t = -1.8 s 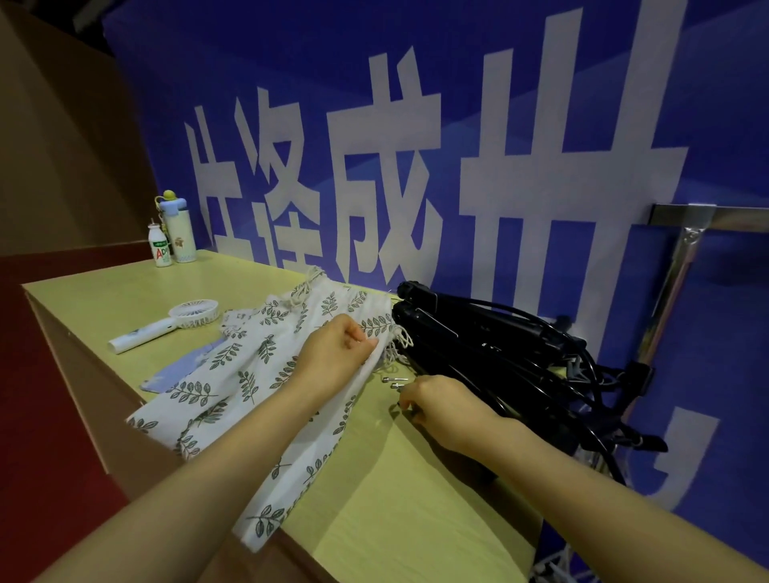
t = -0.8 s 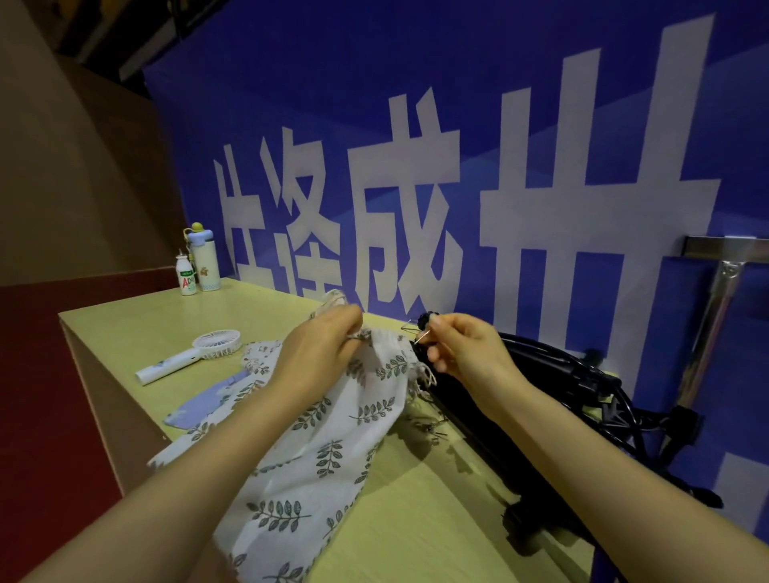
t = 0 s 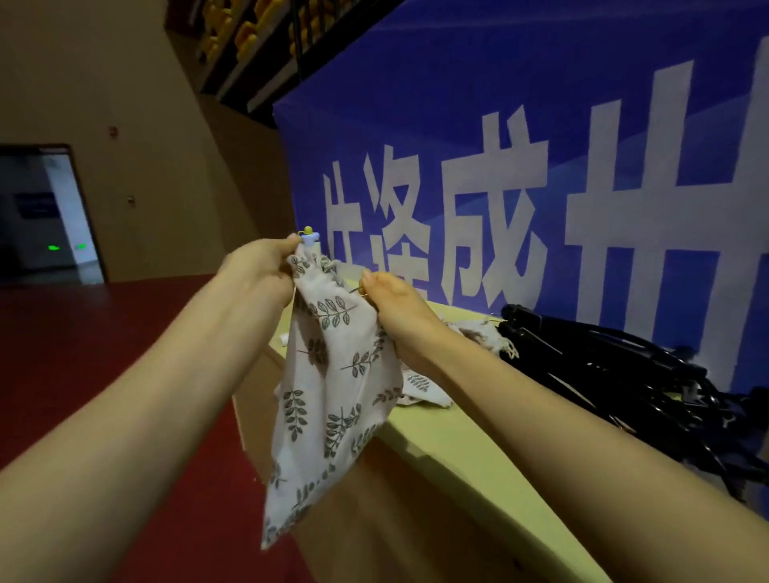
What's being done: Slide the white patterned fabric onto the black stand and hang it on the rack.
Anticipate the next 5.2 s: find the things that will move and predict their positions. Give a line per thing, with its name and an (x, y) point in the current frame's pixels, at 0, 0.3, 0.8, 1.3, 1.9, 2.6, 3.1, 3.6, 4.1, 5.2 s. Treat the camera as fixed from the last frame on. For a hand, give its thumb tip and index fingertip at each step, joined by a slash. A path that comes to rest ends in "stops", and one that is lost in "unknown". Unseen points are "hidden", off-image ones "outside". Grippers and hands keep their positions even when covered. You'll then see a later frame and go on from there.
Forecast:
white leaf-print drawstring bag: (330, 385) (302, 454) (403, 454) (425, 433) (436, 429) (426, 428) (365, 412) (341, 439) (363, 442) (421, 422)
black stand (T-handled hand pump): (625, 379) (625, 379) (625, 379) (625, 379) (621, 383) (622, 342) (497, 296) (475, 323) (453, 282) (391, 320)
small metal inflation needle: (358, 290) (373, 325) (405, 357) hidden hidden hidden hidden hidden hidden hidden
left hand: (299, 243)/(315, 241) (341, 305)/(345, 303) (373, 321)/(375, 327) (417, 313)/(419, 313) (440, 318)/(442, 315) (421, 304)/(420, 308) (331, 277)/(327, 281) (383, 287)/(377, 287) (431, 331)/(423, 302) (393, 291)/(408, 297)
right hand: (362, 268)/(353, 292) (377, 303)/(364, 325) (398, 357)/(404, 370) (532, 337)/(535, 332) (575, 376)/(589, 384) (598, 326)/(616, 323) (502, 310)/(491, 275) (458, 332)/(442, 309) (427, 297)/(417, 295) (437, 311)/(425, 310)

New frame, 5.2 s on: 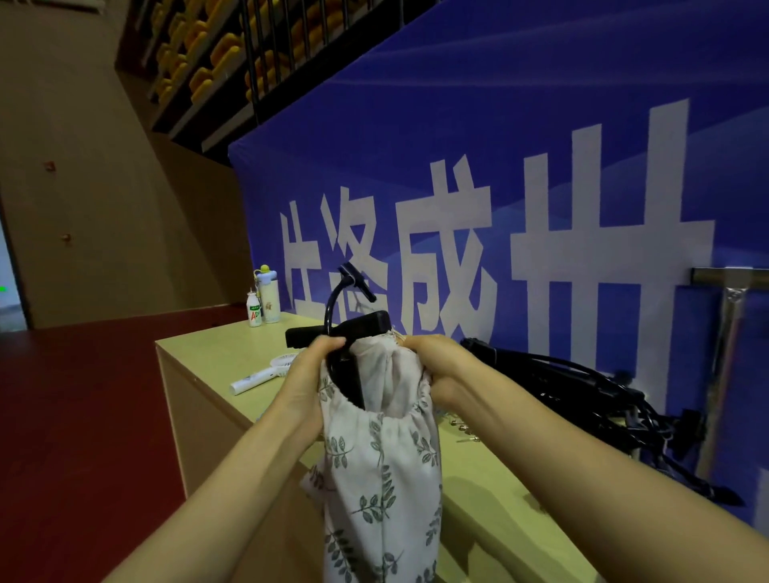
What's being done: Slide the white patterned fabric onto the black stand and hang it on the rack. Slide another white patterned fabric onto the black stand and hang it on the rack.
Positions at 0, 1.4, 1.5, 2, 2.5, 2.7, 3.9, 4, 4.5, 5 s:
white leaf-print drawstring bag: (382, 475) outside outside outside outside outside outside stops
black stand (T-handled hand pump): (348, 367) outside (767, 362) (724, 379) (761, 400) (766, 416) outside stops
left hand: (349, 337)/(365, 342) outside outside (706, 338)/(731, 358) (729, 360)/(747, 382) (744, 373)/(761, 396) (481, 354)/(487, 366) (448, 363)/(449, 375) (432, 407)/(429, 404) (444, 408)/(445, 408)
right hand: (394, 354)/(383, 353) outside outside outside outside outside (520, 358)/(521, 364) (490, 389)/(491, 392) (482, 435)/(472, 431) (477, 429)/(471, 429)

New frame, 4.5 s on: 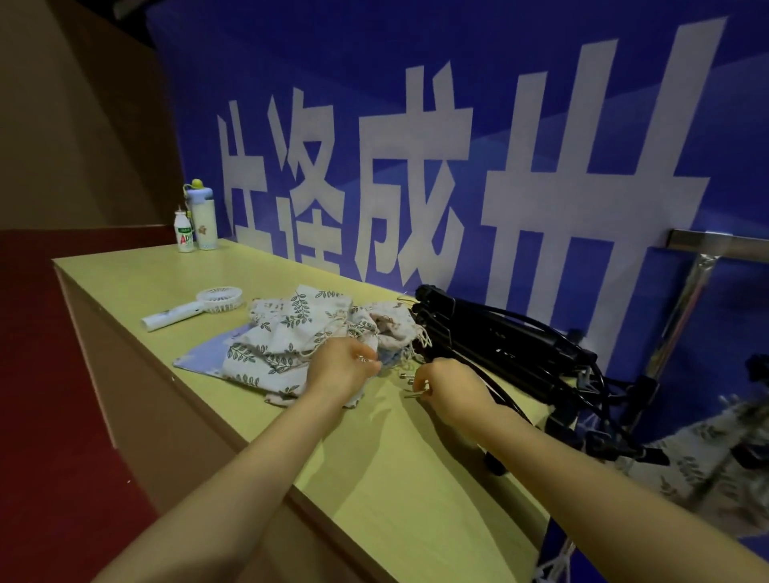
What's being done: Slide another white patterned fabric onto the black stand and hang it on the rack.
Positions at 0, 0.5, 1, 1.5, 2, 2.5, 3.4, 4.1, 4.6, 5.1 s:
white leaf-print drawstring bag: (294, 340) (294, 340) (304, 345) (313, 340) (182, 360) (107, 470) (226, 435) (296, 434) (322, 429) (311, 436)
black stand (T-handled hand pump): (499, 415) (499, 415) (499, 415) (499, 415) (499, 415) (499, 415) (499, 415) (499, 415) (488, 405) (501, 366)
small metal inflation needle: (418, 392) (409, 380) (386, 321) (335, 271) (170, 197) (210, 237) (254, 309) hidden hidden hidden
left hand: (381, 361)/(378, 358) (394, 363)/(395, 362) (349, 328)/(323, 326) (280, 278)/(287, 286) (58, 140)/(78, 161) (142, 212)/(148, 224) (184, 288)/(201, 287) (306, 255)/(305, 269) (335, 266)/(334, 275) (321, 266)/(320, 275)
right hand: (433, 392)/(422, 387) (427, 384)/(421, 384) (394, 322)/(384, 330) (340, 276)/(330, 283) (176, 186)/(161, 197) (219, 227)/(201, 242) (260, 311)/(250, 324) (453, 327)/(467, 322) (455, 385)/(474, 384) (478, 355)/(490, 356)

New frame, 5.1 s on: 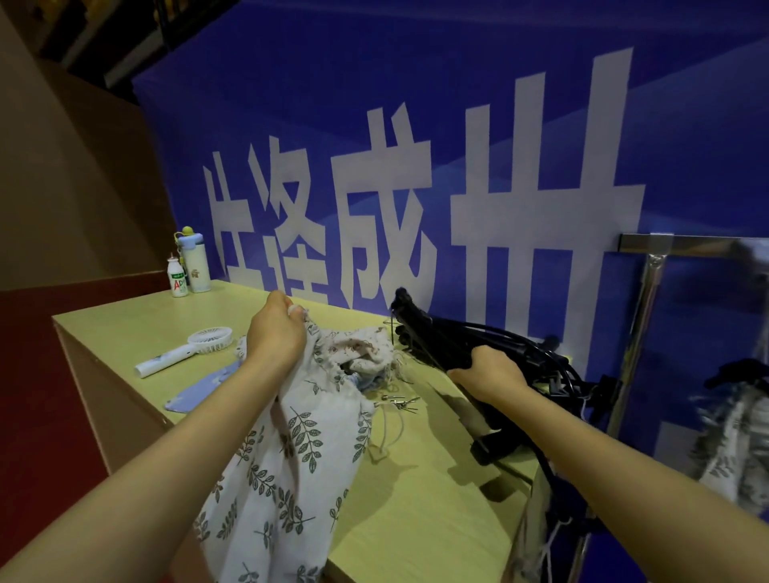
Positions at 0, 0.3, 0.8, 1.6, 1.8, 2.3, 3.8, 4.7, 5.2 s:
white leaf-print drawstring bag: (288, 463) (269, 449) (198, 439) (248, 436) (264, 422) (254, 433) (488, 405) (692, 478) (727, 485)
black stand (T-handled hand pump): (475, 379) (443, 320) (353, 343) (342, 328) (342, 302) (251, 274) (557, 249) outside outside
left hand: (292, 301)/(292, 309) (253, 294)/(251, 304) (171, 284)/(168, 297) (269, 295)/(259, 306) (276, 290)/(280, 306) (193, 290)/(213, 294) (595, 174)/(568, 175) outside outside
right hand: (449, 370)/(462, 370) (428, 324)/(445, 315) (357, 349)/(349, 321) (333, 331)/(320, 318) (309, 313)/(291, 306) (253, 407)/(292, 420) (695, 280)/(675, 262) outside outside

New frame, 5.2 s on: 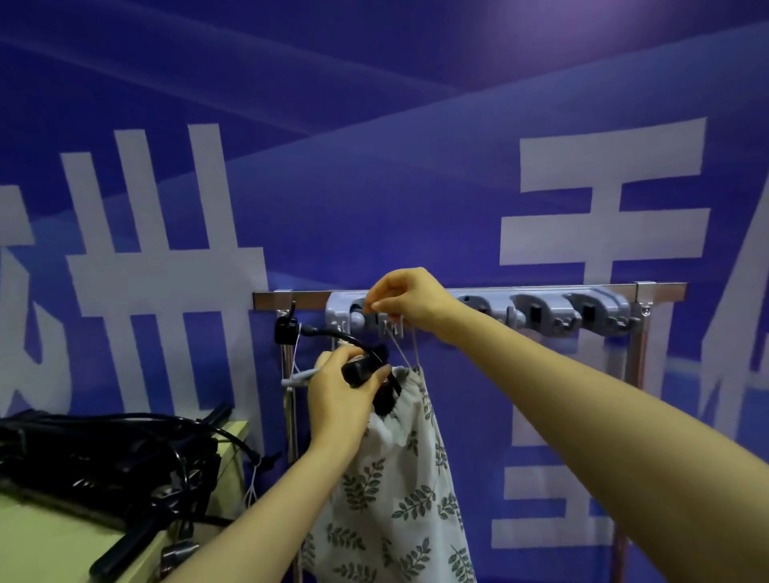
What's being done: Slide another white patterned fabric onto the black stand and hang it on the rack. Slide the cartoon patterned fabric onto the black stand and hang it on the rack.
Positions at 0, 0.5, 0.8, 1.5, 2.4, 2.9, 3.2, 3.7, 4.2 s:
white leaf-print drawstring bag: (390, 493) (388, 517) (384, 528) (417, 503) (417, 503) (417, 503) (417, 503) (417, 503) hidden
black stand (T-handled hand pump): (375, 385) (374, 396) (376, 408) (364, 457) (364, 457) (364, 457) (364, 457) hidden hidden
left hand: (387, 363)/(371, 354) (383, 376)/(365, 368) (381, 406)/(365, 386) (264, 394)/(263, 424) outside outside outside outside outside
right hand: (377, 308)/(371, 306) (400, 322)/(389, 324) (399, 337)/(393, 330) (265, 360)/(283, 357) outside outside outside outside outside

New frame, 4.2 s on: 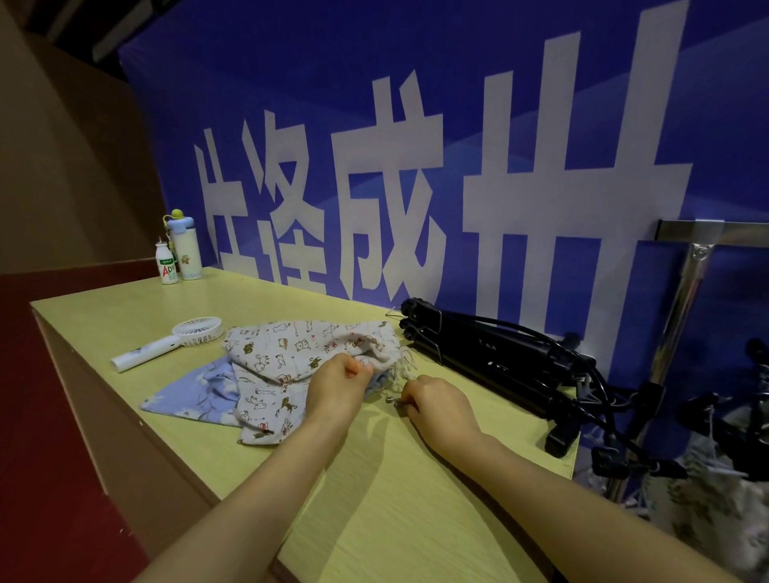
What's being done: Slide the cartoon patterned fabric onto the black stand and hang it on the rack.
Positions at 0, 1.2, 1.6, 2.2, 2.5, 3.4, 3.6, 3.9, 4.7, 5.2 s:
cartoon-print drawstring bag: (291, 367) (274, 358) (291, 347) (60, 398) (97, 447) (259, 466) (232, 468) (210, 472) (282, 432) (305, 436)
small metal inflation needle: (401, 402) (365, 348) (294, 286) outside outside (218, 354) (138, 366) hidden hidden hidden
left hand: (368, 358)/(365, 368) (336, 317)/(337, 340) (206, 225)/(226, 242) outside outside (141, 344)/(135, 371) (135, 336)/(139, 342) (126, 303)/(151, 322) (249, 276)/(261, 297) (309, 284)/(316, 309)
right hand: (405, 398)/(402, 396) (365, 349)/(359, 348) (297, 290)/(292, 292) outside outside (226, 330)/(229, 335) (170, 357)/(163, 363) (159, 397)/(176, 409) (382, 301)/(382, 315) (481, 367)/(477, 349)

